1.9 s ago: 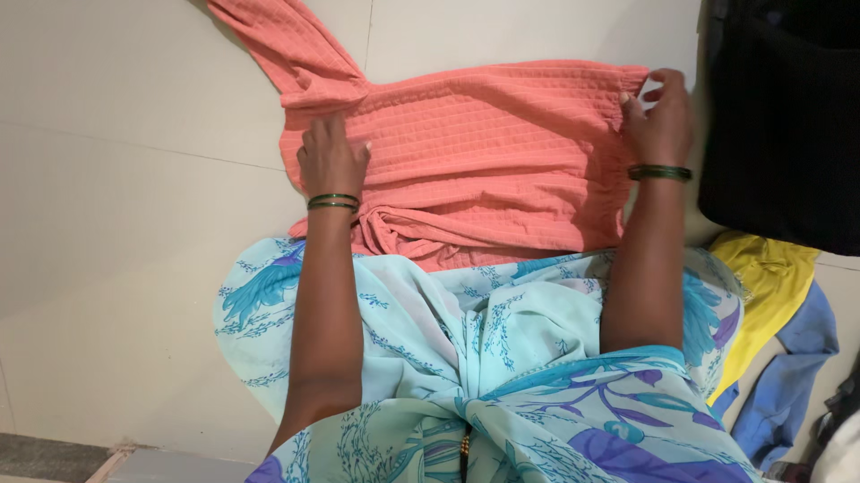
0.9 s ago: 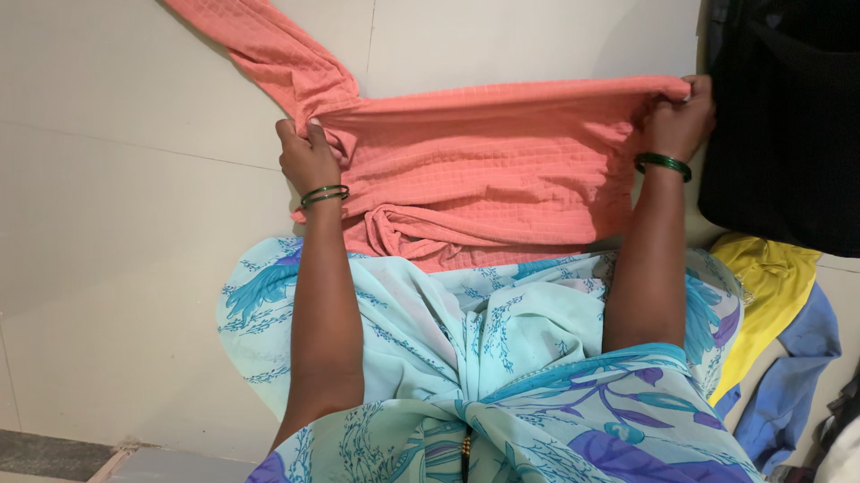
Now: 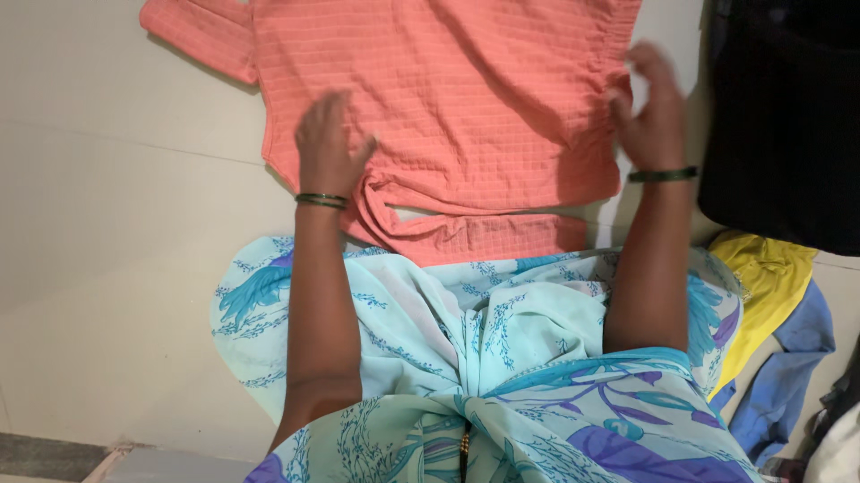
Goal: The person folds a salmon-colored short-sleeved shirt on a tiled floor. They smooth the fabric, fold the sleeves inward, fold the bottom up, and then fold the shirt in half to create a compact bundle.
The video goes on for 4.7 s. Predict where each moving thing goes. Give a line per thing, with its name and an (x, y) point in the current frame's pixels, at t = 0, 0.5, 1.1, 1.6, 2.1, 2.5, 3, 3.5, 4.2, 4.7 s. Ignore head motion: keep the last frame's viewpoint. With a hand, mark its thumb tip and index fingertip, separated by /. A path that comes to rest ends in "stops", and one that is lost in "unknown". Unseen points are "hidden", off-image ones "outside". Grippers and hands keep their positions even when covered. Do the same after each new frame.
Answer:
salmon-colored shirt: (443, 101) (467, 92) (468, 99) (467, 97) (475, 98) (469, 100) (472, 101) (466, 106) (474, 106) (474, 108)
left hand: (375, 141)/(346, 88) (400, 186)/(373, 111) (387, 188)/(337, 108) (390, 175)/(323, 101) (390, 179)/(325, 101) (388, 191)/(332, 99) (389, 195)/(339, 102) (391, 179)/(339, 100) (393, 182)/(348, 96) (412, 190)/(384, 97)
right hand: (609, 88)/(633, 54) (584, 112)/(622, 54) (576, 172)/(607, 76) (623, 154)/(654, 133) (642, 140)/(715, 110) (621, 173)/(687, 114) (624, 175)/(680, 113) (508, 153)/(514, 82) (552, 161)/(597, 62) (514, 177)/(535, 75)

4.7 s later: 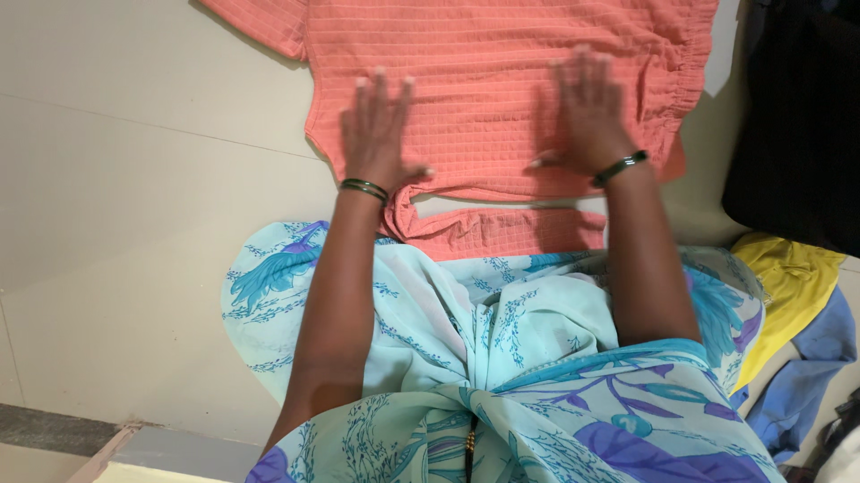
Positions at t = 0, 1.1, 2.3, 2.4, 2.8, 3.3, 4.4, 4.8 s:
salmon-colored shirt: (497, 97) (498, 107) (545, 165) (549, 153) (560, 144) (546, 154) (478, 107) (468, 151)
left hand: (429, 179)/(405, 82) (415, 174)/(365, 103) (354, 150)/(294, 126) (355, 131)/(333, 121) (304, 167)/(312, 154) (357, 40)/outside (408, 129)/(374, 58) (412, 147)/(384, 128)
right hand: (535, 170)/(562, 64) (563, 180)/(589, 98) (445, 212)/(444, 191) (445, 202)/(444, 181) (446, 199)/(445, 170) (442, 202)/(441, 176) (484, 160)/(513, 102) (471, 197)/(489, 188)

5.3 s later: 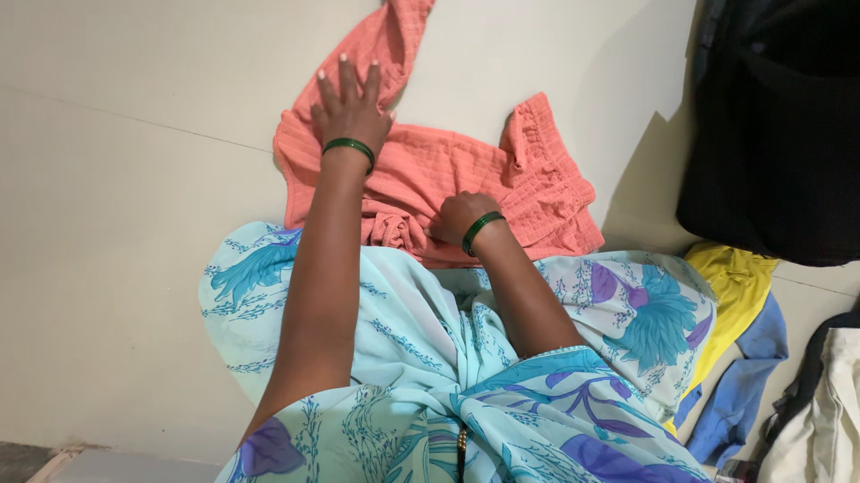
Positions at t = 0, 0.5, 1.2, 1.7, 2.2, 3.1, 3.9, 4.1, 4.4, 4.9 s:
salmon-colored shirt: (437, 181) (429, 196) (429, 194) (419, 196) (428, 193) (436, 191) (432, 170) (433, 159) (435, 159) (431, 120)
left hand: (389, 116)/(368, 62) (342, 85)/(310, 90) (387, 90)/(373, 84) (347, 87)/(337, 95) (421, 161)/(426, 150) (409, 179)/(390, 161) (321, 45)/(272, 33) (381, 104)/(340, 69) (408, 171)/(380, 167) (363, 100)/(322, 53)
right hand: (432, 228)/(452, 227) (433, 228)/(456, 227) (430, 225)/(455, 243) (430, 188)/(439, 185) (446, 148)/(480, 110) (499, 119)/(496, 128) (540, 112)/(605, 69) (515, 124)/(536, 98) (495, 184)/(529, 149) (497, 135)/(557, 83)

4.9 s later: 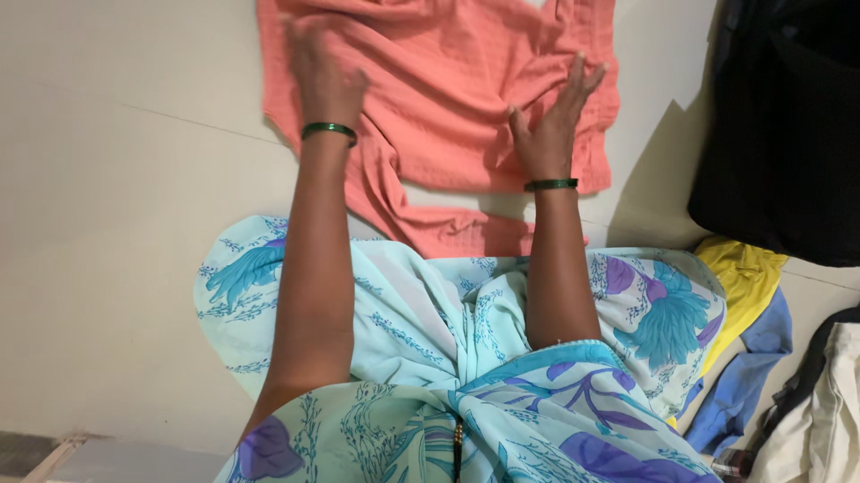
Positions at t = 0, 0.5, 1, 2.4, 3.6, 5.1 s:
salmon-colored shirt: (441, 97) (436, 92) (444, 111) (447, 102) (437, 76) (444, 67)
left hand: (368, 74)/(325, 20) (396, 148)/(348, 74) (384, 100)/(350, 45) (391, 129)/(346, 41) (385, 121)/(324, 53) (379, 127)/(318, 49)
right hand: (510, 115)/(578, 60) (509, 166)/(578, 100) (537, 126)/(586, 90) (466, 163)/(524, 92) (503, 130)/(554, 83) (475, 175)/(515, 95)

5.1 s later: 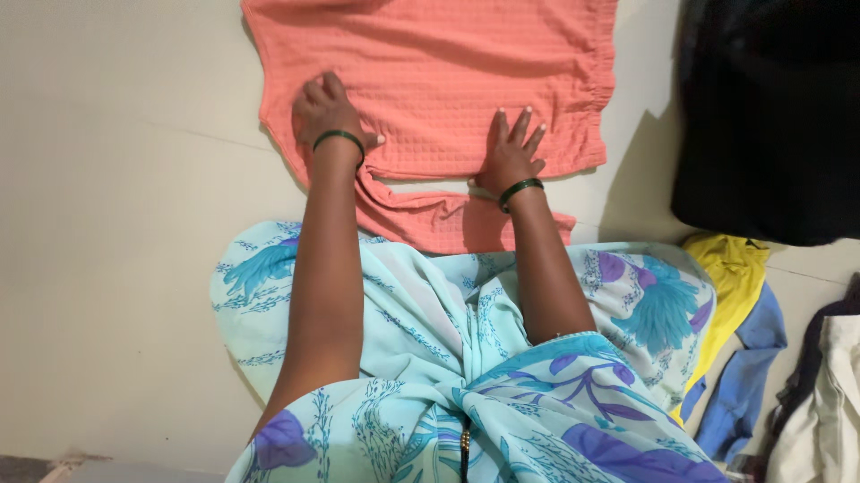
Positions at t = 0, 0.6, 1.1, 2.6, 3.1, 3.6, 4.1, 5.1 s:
salmon-colored shirt: (437, 87) (467, 129) (463, 112) (441, 77) (456, 89) (458, 82) (444, 79) (454, 91)
left hand: (379, 142)/(323, 73) (361, 216)/(358, 180) (351, 208)/(353, 178) (334, 161)/(317, 152) (323, 155)/(306, 153) (313, 99)/(302, 104) (332, 150)/(292, 123) (317, 144)/(294, 143)
right hand: (469, 184)/(502, 111) (503, 218)/(523, 186) (509, 247)/(526, 235) (586, 175)/(616, 149) (578, 180)/(597, 175) (624, 140)/(621, 126) (584, 136)/(604, 130) (611, 133)/(621, 139)

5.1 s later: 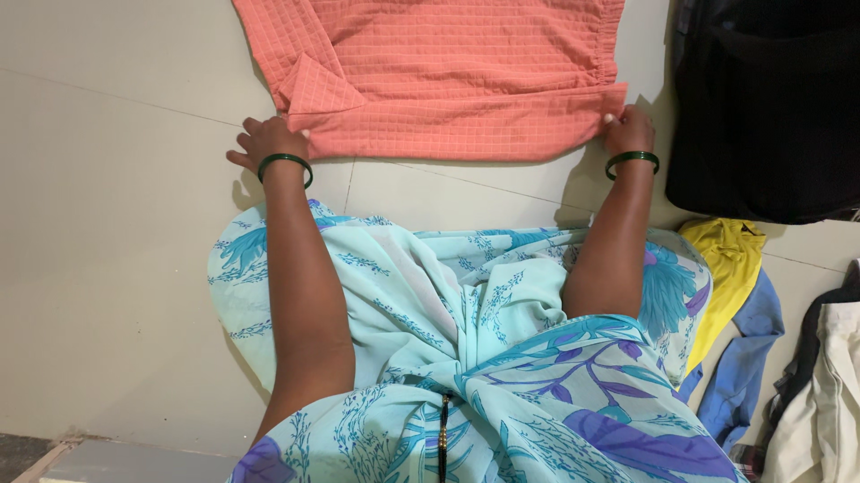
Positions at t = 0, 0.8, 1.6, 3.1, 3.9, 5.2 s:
salmon-colored shirt: (443, 78) (443, 78) (441, 81) (450, 116) (416, 106) (414, 109)
left hand: (307, 135)/(284, 135) (293, 143)/(283, 146) (327, 141)/(282, 120) (296, 108)/(267, 106) (90, 49)/(71, 51) (306, 117)/(273, 96)
right hand: (607, 117)/(617, 123) (627, 87)/(633, 88) (554, 110)/(570, 83) (429, 203)/(438, 196) (378, 230)/(358, 182) (450, 153)/(475, 121)

